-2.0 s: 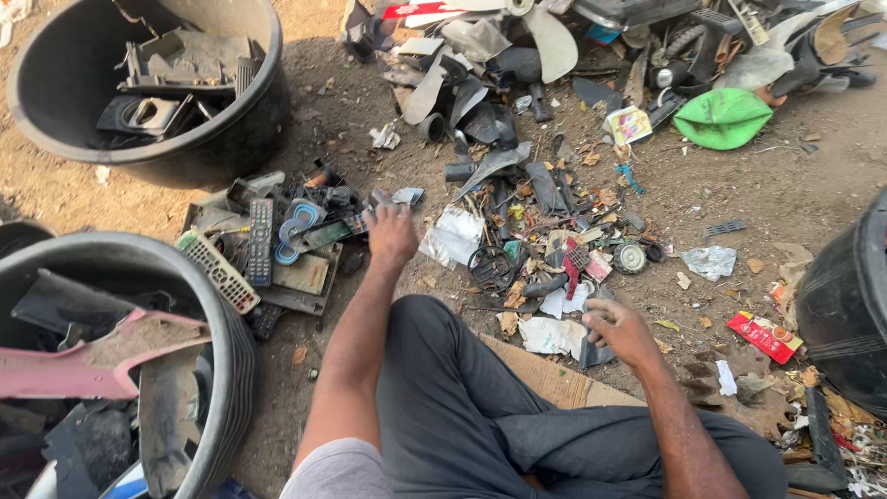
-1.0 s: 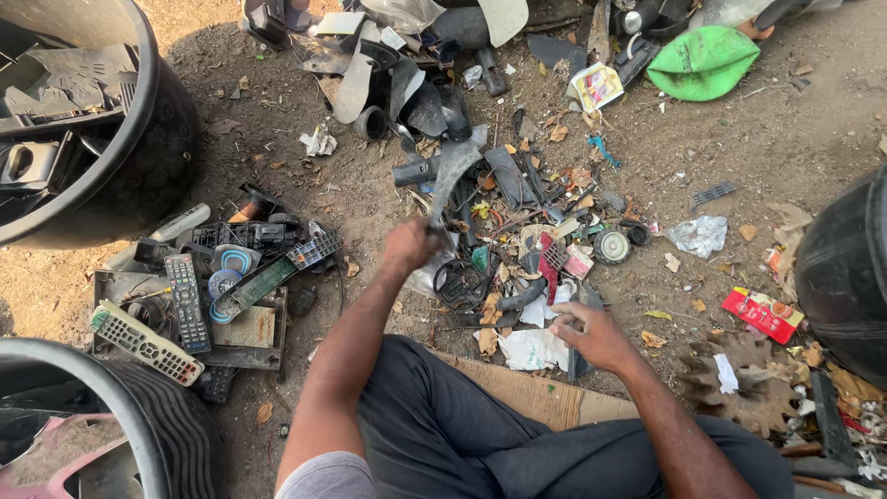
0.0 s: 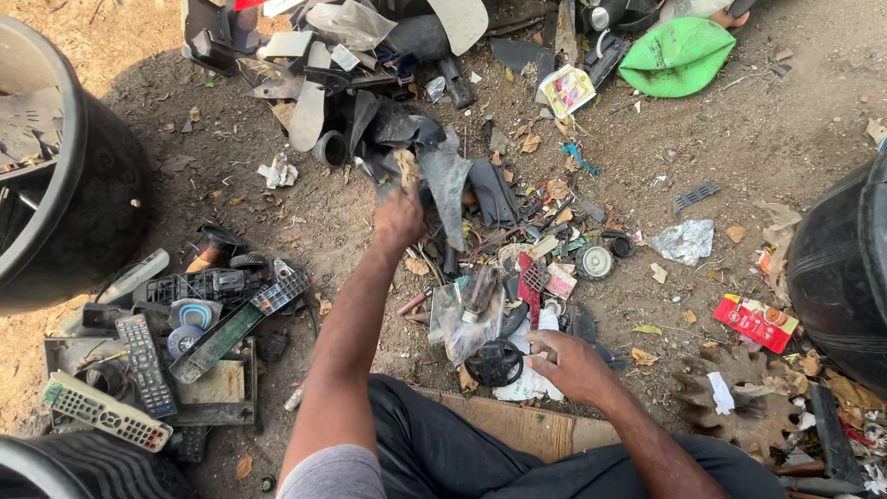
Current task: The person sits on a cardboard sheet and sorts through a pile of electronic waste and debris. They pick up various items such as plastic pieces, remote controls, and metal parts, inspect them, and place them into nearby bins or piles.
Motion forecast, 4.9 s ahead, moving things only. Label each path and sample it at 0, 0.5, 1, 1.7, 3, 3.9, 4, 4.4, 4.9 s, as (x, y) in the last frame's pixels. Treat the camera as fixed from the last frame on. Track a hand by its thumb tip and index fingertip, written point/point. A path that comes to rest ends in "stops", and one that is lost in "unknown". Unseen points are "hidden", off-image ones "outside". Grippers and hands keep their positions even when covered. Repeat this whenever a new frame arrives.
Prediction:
curved grey plastic shard: (446, 187) (568, 218) stops
slim black remote control: hidden (304, 215) (114, 399) stops
bunch of dark plastic panels: (399, 136) (396, 143) (396, 143) (504, 211) (552, 356) (644, 316) (650, 319) (619, 308) (594, 330)
black moulded plastic housing: hidden hidden hidden hidden (422, 214) (462, 235) (469, 236) (422, 275) hidden
left hand: (408, 205)/(409, 186) (289, 280)/(288, 268) (411, 186)/(389, 148) (464, 224)/(481, 190) (503, 307)/(518, 304) (418, 227)/(428, 225) (423, 232)/(432, 231) (374, 253)/(383, 260) (438, 289)/(437, 272)
right hand: (528, 361)/(529, 336) (531, 373)/(529, 342) (539, 373)/(538, 348) (542, 359)/(540, 334) (554, 338)/(554, 320) (617, 325)/(631, 295) (618, 325)/(628, 296) (598, 308)/(614, 273) (589, 337)/(598, 308)

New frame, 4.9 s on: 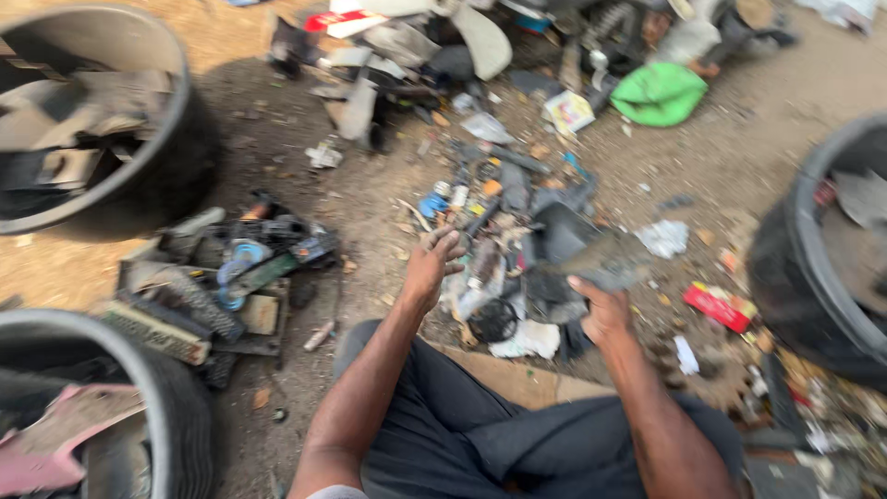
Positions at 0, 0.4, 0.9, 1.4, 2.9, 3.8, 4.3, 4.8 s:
bunch of dark plastic panels: (575, 259) (541, 268) (562, 270) (568, 267) (558, 255) (32, 491) stops
left hand: (446, 229)/(445, 222) (483, 261)/(483, 257) (519, 288)/(511, 265) (481, 257)/(482, 245) (491, 269)/(500, 267) (409, 242)/(416, 239) (513, 189)/(505, 190) (511, 192)/(508, 205)
right hand: (573, 282)/(582, 260) (583, 269)/(579, 273) (587, 262)/(598, 247) (584, 274)/(590, 256) (564, 262)/(560, 250) (435, 316)/(430, 298) (529, 304)/(534, 286) (538, 276)/(545, 262)

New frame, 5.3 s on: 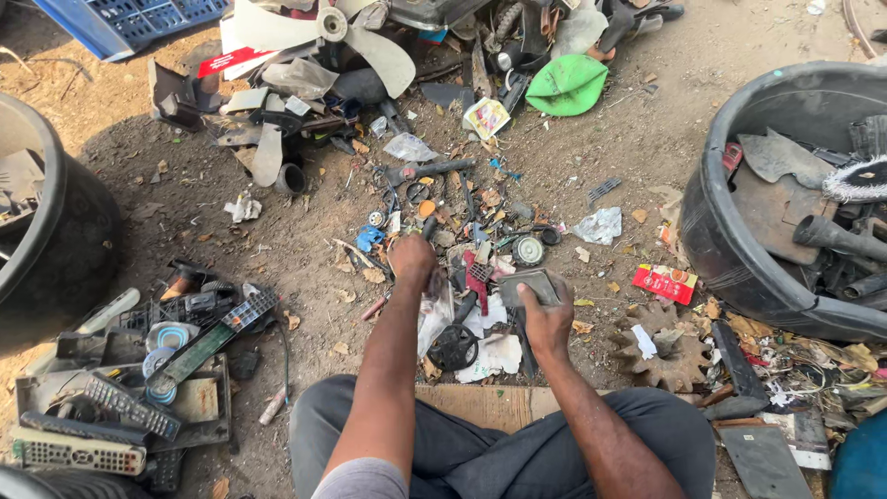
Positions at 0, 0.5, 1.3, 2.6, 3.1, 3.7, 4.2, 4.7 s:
flat rectangular dark plastic cover: (528, 290) (514, 308) (489, 323) (501, 310) (507, 342) (530, 359) hidden hidden
dark plastic tube handle: (442, 168) (442, 168) (391, 150) (94, 303) outside hidden hidden hidden
left hand: (430, 242)/(418, 233) (451, 186)/(444, 179) (408, 176)/(399, 173) (136, 320)/(132, 326) outside (490, 324)/(482, 321) (402, 299)/(401, 293) (443, 312)/(440, 304)
right hand: (526, 290)/(540, 276) (511, 287)/(523, 270) (481, 305)/(490, 288) (492, 297)/(501, 276) (497, 322)/(501, 299) (553, 332)/(533, 330) (734, 261)/(712, 247) (547, 333)/(556, 322)

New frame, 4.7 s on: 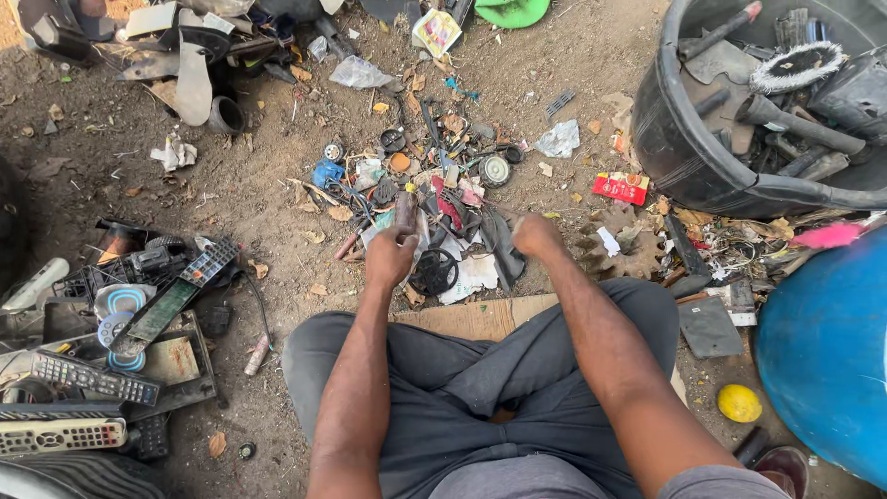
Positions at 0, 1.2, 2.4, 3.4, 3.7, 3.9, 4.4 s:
long dark grey plastic strip: (502, 247) (466, 225) (438, 244) (51, 359) outside stops
clear plastic bag: (388, 233) (388, 233) (388, 233) (388, 233) (388, 233) (388, 233) (384, 209)
left hand: (412, 237)/(407, 230) (400, 218)/(426, 224) (435, 251)/(442, 230) (71, 422)/(60, 397) (188, 343)/(202, 321) (344, 229)/(346, 228) (391, 235)/(388, 227)
right hand: (514, 247)/(521, 236) (488, 234)/(481, 240) (477, 241)/(474, 235) (445, 224)/(451, 202) (450, 235)/(454, 214) (469, 239)/(472, 219) (453, 251)/(458, 217)

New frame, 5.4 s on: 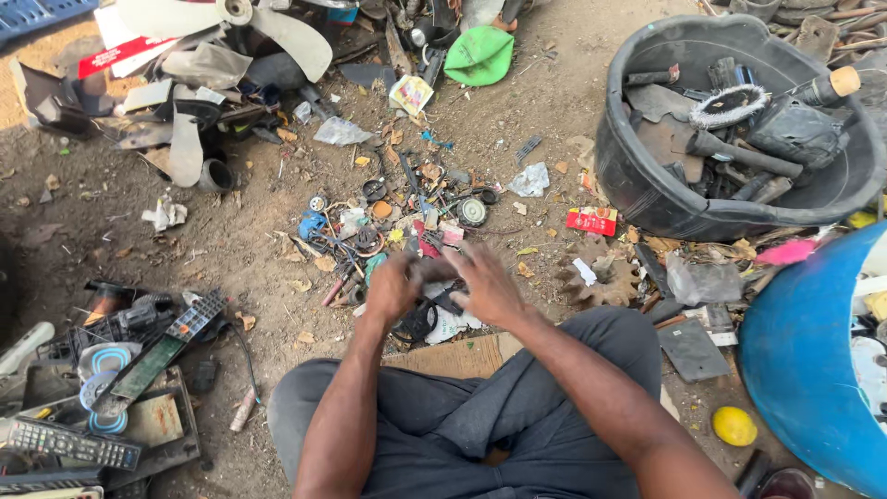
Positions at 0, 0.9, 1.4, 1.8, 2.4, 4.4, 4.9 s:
small brown bottle: (434, 269) (473, 250) (514, 271) (514, 271) hidden hidden hidden
black spoked plastic wheel: (416, 322) (429, 308) (418, 339) (429, 291) (514, 275) hidden (728, 73)
left hand: (410, 268)/(418, 256) (437, 289)/(419, 267) (433, 309)/(430, 289) (404, 269)/(401, 260) (400, 265)/(401, 264) (455, 296)/(472, 270) (449, 291)/(456, 282)
right hand: (457, 294)/(455, 249) (460, 265)/(473, 241) (460, 293)/(449, 272) (451, 274)/(447, 257) (530, 269)/(534, 245) (878, 392)/outside (462, 283)/(460, 262)

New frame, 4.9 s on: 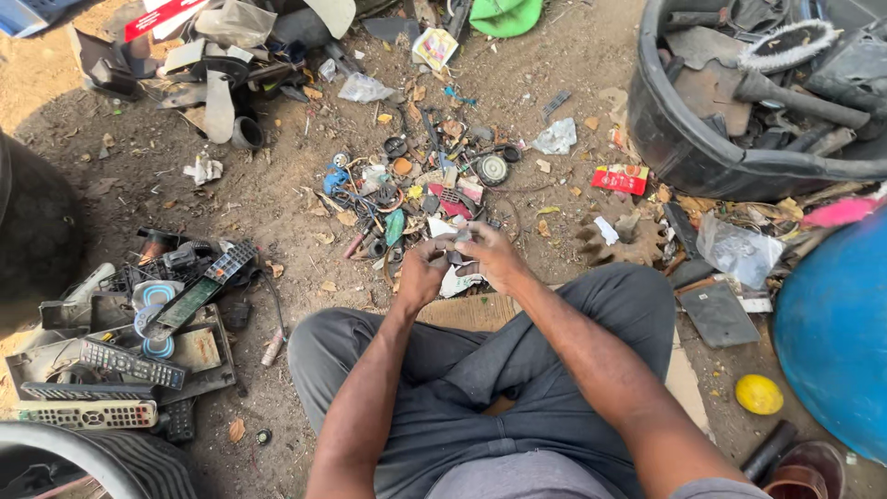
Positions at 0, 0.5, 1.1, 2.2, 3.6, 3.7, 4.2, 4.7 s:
torn white paper scrap: (460, 281) (460, 281) (460, 281) (431, 247) (439, 239) (466, 229) (725, 230) (725, 230)
small green plastic scrap: (395, 226) (395, 226) (384, 220) (377, 232) hidden hidden (714, 204) (714, 204)
left hand: (449, 252)/(455, 243) (446, 261)/(434, 254) (409, 248)/(391, 247) (381, 246)/(382, 249) (427, 234)/(438, 228) (426, 229)/(435, 225) (424, 266)/(415, 259) (415, 231)/(409, 232)
right hand: (460, 243)/(459, 224) (599, 164)/(600, 158) (478, 257)/(470, 249) (451, 257)/(452, 249) (445, 248)/(448, 232) (483, 231)/(487, 218) (611, 218)/(621, 191) (472, 239)/(473, 229)

